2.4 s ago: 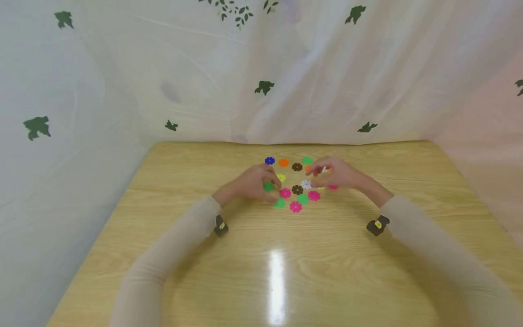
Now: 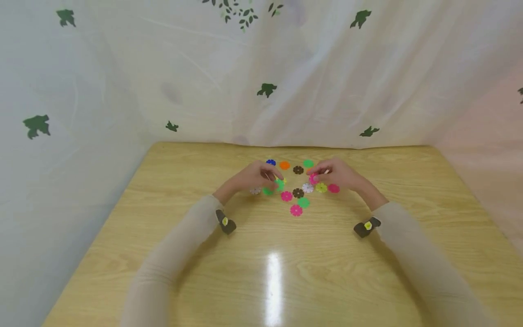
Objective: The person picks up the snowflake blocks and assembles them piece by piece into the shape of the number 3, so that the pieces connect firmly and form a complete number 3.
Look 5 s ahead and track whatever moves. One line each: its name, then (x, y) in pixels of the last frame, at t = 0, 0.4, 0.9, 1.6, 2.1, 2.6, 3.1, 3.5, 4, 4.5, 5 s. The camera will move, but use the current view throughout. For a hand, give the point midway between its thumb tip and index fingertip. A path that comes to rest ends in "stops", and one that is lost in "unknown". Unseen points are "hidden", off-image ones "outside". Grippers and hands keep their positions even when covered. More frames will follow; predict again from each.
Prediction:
green snowflake block: (279, 186) (283, 170) (287, 156) (289, 156) (289, 158) (287, 157) (284, 155) stops
pink snowflake block: (313, 180) (308, 164) (299, 155) (299, 156) (298, 156) (297, 153) (294, 153) stops
brown snowflake block: (298, 193) (298, 193) (298, 193) (298, 193) (298, 193) (298, 193) (297, 193) (297, 192) (302, 154) stops
left hand: (281, 184) (282, 168) (287, 155) (290, 153) (290, 156) (287, 155) stops
right hand: (312, 177) (307, 163) (302, 155) (302, 156) (301, 157) (302, 160) (298, 191) (299, 191) (303, 150) stops

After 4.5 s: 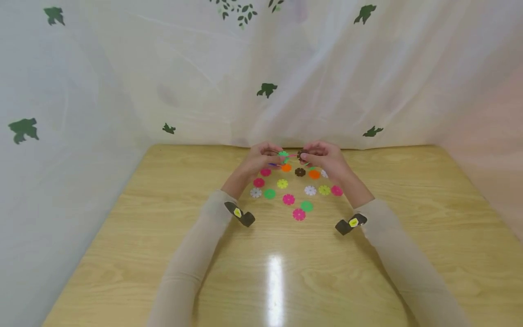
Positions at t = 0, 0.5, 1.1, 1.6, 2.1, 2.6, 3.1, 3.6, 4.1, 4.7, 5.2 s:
green snowflake block: (284, 156) (283, 157) (282, 157) (283, 159) (283, 159) (282, 158) (282, 171) stops
brown snowflake block: (302, 155) (302, 157) (301, 157) (300, 156) (300, 156) (299, 157) (296, 159) (291, 156) (288, 152) stops
green snowflake block: (307, 206) (307, 206) (307, 206) (307, 206) (307, 206) (307, 206) (307, 206) (307, 206) (307, 206) (306, 205) (306, 170)
right hand: (303, 154) (302, 153) (302, 153) (301, 153) (301, 153) (300, 153) (299, 155) (303, 170) (306, 198) (307, 205) (305, 169)

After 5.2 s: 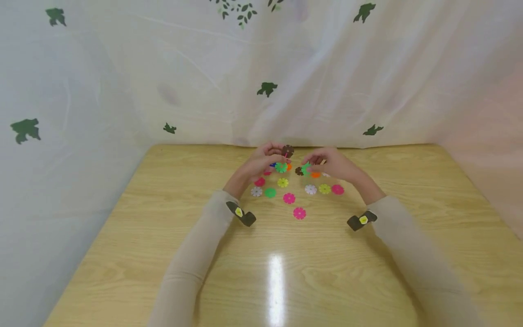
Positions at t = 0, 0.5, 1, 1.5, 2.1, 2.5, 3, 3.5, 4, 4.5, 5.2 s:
green snowflake block: (281, 167) (281, 167) (279, 168) (275, 169) (274, 171) (274, 171) (274, 169) (275, 170) (270, 166) stops
green snowflake block: (306, 169) (303, 156) (300, 153) (296, 155) (296, 157) (295, 158) (295, 156) (294, 156) (290, 152) stops
right hand: (305, 168) (305, 154) (304, 154) (299, 156) (298, 158) (298, 159) (299, 157) (298, 157) (297, 170) (298, 207) (297, 213)

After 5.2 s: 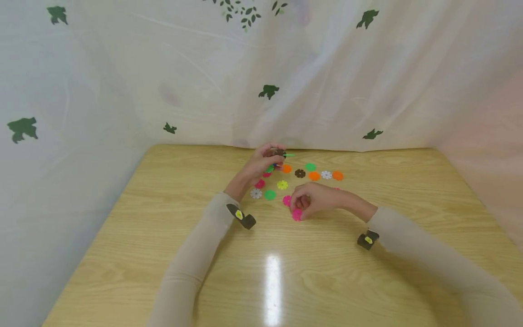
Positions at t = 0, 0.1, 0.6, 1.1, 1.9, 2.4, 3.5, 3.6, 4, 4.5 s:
brown snowflake block: (280, 153) (280, 153) (281, 153) (281, 154) (281, 153) (280, 151) (281, 148) (280, 148) (282, 158) (284, 165)
pink snowflake block: (297, 214) (297, 212) (300, 195) (304, 155) (300, 157) (299, 154) stops
right hand: (297, 215) (296, 212) (300, 192) (305, 153) (303, 155) (300, 151) (300, 151) (300, 150) (301, 148) (298, 151)

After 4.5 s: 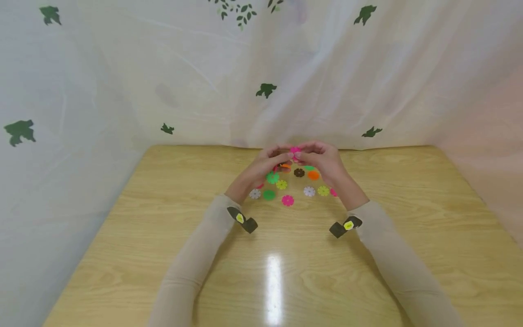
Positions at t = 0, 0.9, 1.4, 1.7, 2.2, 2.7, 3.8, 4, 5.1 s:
brown snowflake block: (283, 164) (275, 164) (275, 165) (274, 165) (273, 164) (274, 163) (274, 167) (274, 168) (268, 166)
pink snowflake block: (295, 153) (289, 149) (290, 150) (288, 151) (287, 151) (286, 150) (282, 151) (282, 152) (278, 148)
white snowflake block: (309, 192) (309, 192) (309, 191) (308, 191) (302, 162) (299, 150) (292, 153) (293, 154) (288, 149)
left hand: (294, 152) (288, 148) (290, 149) (288, 149) (287, 149) (286, 147) (286, 151) (285, 153) (282, 148)
right hand: (297, 151) (306, 184) (307, 192) (307, 192) (301, 160) (302, 150) (295, 154) (295, 155) (296, 164)

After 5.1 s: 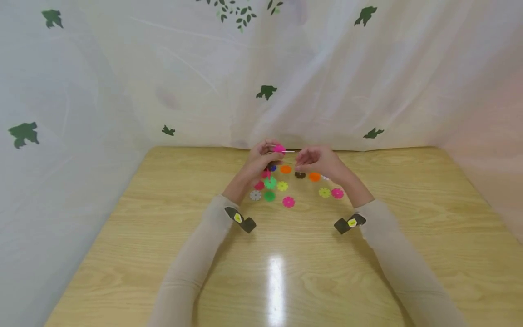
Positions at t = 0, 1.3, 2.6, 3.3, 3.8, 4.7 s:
green snowflake block: (270, 183) (269, 183) (271, 187) (272, 185) (274, 186) (285, 198)
pink snowflake block: (268, 174) (267, 175) (271, 179) (270, 178) (273, 178) (280, 192)
brown snowflake block: (269, 167) (269, 168) (273, 169) (272, 169) (275, 169) (275, 185)
pink snowflake block: (279, 149) (278, 150) (281, 154) (281, 152) (281, 151) (281, 171)
white snowflake block: (288, 151) (288, 152) (291, 156) (293, 157) (293, 155) (289, 167)
pink snowflake block: (288, 202) (297, 190) (302, 157) (302, 159) (300, 158) (295, 162)
left hand: (283, 150) (282, 150) (286, 154) (288, 153) (290, 153) (291, 159)
right hand: (297, 165) (296, 187) (303, 155) (302, 154) (302, 153) (297, 158)

